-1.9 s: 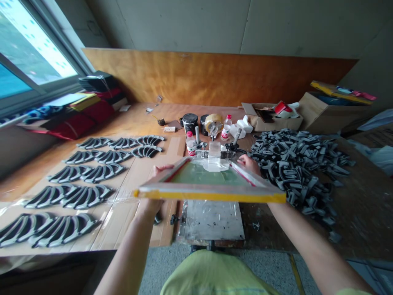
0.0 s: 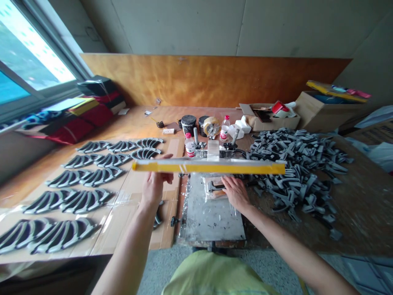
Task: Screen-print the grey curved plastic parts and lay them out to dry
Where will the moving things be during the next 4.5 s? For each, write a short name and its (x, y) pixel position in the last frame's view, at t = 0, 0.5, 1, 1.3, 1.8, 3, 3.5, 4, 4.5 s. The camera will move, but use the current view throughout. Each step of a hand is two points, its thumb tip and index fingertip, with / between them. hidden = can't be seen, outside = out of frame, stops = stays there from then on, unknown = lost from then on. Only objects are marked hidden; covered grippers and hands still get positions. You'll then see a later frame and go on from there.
screen-printing frame with green mesh: (210, 165) (208, 204) (207, 204) (208, 204) (209, 187) (214, 150) (214, 150) (209, 192) (208, 204)
small ink squeegee: hidden (217, 169) (218, 180) (216, 187) (222, 167) (222, 167) (222, 167) (222, 167) (214, 170)
grey curved plastic part: (216, 186) hidden hidden hidden hidden (132, 230) stops
grey curved plastic part: hidden hidden hidden hidden hidden (252, 184) (215, 187) hidden hidden
left hand: (158, 161)/(172, 167) (181, 205)/(176, 197) (180, 205)/(178, 199) (180, 205)/(178, 200) (161, 176)/(172, 176) (139, 228)/(143, 240) (161, 169)/(165, 174) (164, 178)/(175, 180) (180, 202)/(178, 196)
right hand: (224, 190)/(219, 181) (214, 168)/(212, 164) (224, 183)/(221, 187) (221, 187)/(216, 188) (234, 156)/(233, 153) (249, 181)/(251, 185) (224, 189)/(219, 187) (238, 171)/(233, 167) (217, 174)/(215, 174)

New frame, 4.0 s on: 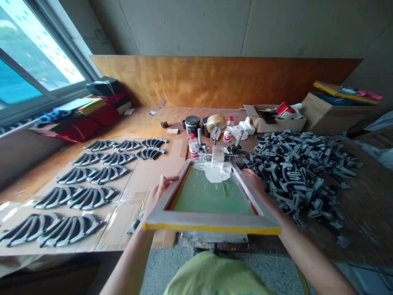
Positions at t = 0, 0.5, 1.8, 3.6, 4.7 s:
screen-printing frame with green mesh: (212, 193) (210, 205) hidden (220, 159) (220, 159)
bunch of grey curved plastic parts: (155, 215) (155, 215) (155, 215) (155, 215) (136, 174)
grey curved plastic part: hidden hidden hidden (270, 184) (219, 188)
left hand: (168, 178)/(178, 181) (183, 202)/(181, 196) unknown
right hand: (242, 172)/(236, 169) (220, 175)/(217, 175) (237, 163)/(236, 157) (266, 186)/(270, 177) (220, 190)/(219, 187)

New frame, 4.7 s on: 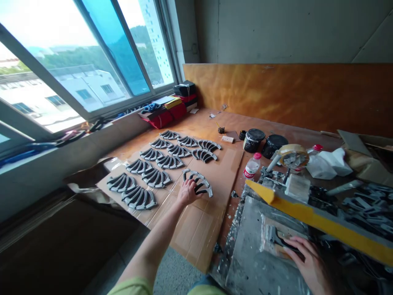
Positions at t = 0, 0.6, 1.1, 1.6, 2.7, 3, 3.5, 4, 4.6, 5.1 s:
screen-printing frame with green mesh: (316, 220) (316, 220) (316, 220) (305, 238) (267, 262) (271, 266) (291, 288) (353, 230) (379, 245) (379, 245)
small ink squeegee: hidden hidden hidden hidden (282, 239) (284, 230) (299, 229) stops
bunch of grey curved plastic parts: (198, 181) (196, 162) (196, 167) stops
grey curved plastic part: (284, 243) (277, 239) (271, 236) hidden hidden hidden hidden (288, 244) (207, 224) (218, 243)
grey curved plastic part: hidden hidden hidden hidden hidden hidden hidden hidden (362, 294) (278, 239)
left hand: (201, 195)/(198, 187) (201, 173)/(197, 165) (219, 183)/(217, 179) (248, 197)/(251, 203) (236, 234)/(231, 221) (237, 235)/(232, 222) (241, 234)/(237, 219) (248, 191)/(249, 188) (214, 224)/(210, 233) (243, 194)/(241, 191)

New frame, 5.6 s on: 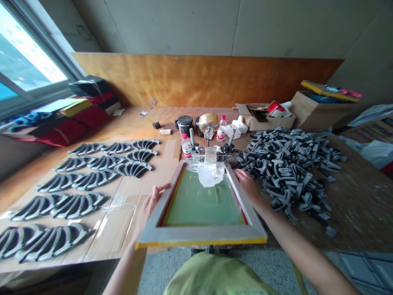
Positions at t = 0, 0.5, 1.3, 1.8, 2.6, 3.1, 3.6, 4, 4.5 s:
screen-printing frame with green mesh: (204, 201) (204, 205) (204, 206) (204, 161) (201, 150) (201, 150) (204, 197) (203, 205) (203, 205)
small ink squeegee: (218, 174) (211, 175) (211, 177) hidden hidden hidden (219, 170) (211, 169) (215, 178)
grey curved plastic part: hidden hidden hidden (215, 187) (179, 206) (147, 222) stops
grey curved plastic part: hidden hidden hidden hidden (270, 184) (213, 187) hidden hidden hidden
left hand: (158, 188)/(169, 186) (177, 206)/(176, 200) (177, 205)/(175, 199) (158, 159)/(170, 160) unknown
right hand: (232, 176)/(228, 170) (215, 177)/(212, 178) (213, 180)/(207, 173) (228, 174)/(227, 172) (273, 185)/(268, 183) (216, 190)/(214, 189) (233, 177)/(230, 183) (213, 172)/(211, 170) (220, 181)/(216, 185)

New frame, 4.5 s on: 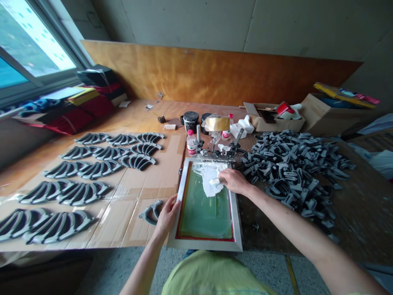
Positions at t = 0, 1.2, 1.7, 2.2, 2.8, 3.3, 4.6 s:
screen-printing frame with green mesh: (206, 203) (211, 148) (211, 148) (211, 148) (210, 191) (207, 202) (212, 169)
small ink squeegee: (219, 177) hidden hidden hidden (224, 167) (214, 170) hidden
grey curved plastic part: hidden (218, 182) (184, 199) (142, 219) stops
grey curved plastic part: hidden hidden (275, 190) (217, 187) hidden hidden (131, 227)
left hand: (179, 201)/(179, 196) (187, 175)/(192, 178) unknown
right hand: (224, 181)/(220, 184) (218, 190)/(217, 188) (272, 195)/(265, 190) (222, 189)/(219, 188) (238, 175)/(234, 173) (217, 174)/(215, 173) unknown

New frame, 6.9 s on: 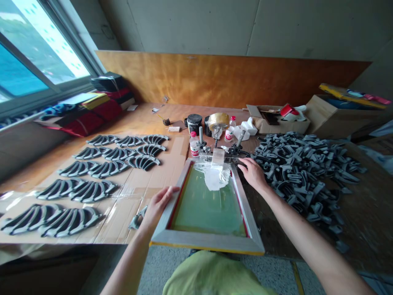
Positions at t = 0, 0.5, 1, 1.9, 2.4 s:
screen-printing frame with green mesh: (209, 202) (208, 204) (208, 204) (213, 150) (208, 150)
small ink squeegee: (224, 175) (216, 179) (214, 185) hidden hidden
grey curved plastic part: hidden hidden hidden (219, 186) (186, 205)
left hand: (174, 189)/(179, 188) (181, 201)/(181, 196) (181, 201)/(181, 199) (169, 145)/(176, 150) (189, 204)/(193, 209)
right hand: (238, 166)/(235, 158) (221, 181)/(217, 183) (221, 186)/(217, 189) (228, 183)/(228, 178) (215, 201)/(211, 199)

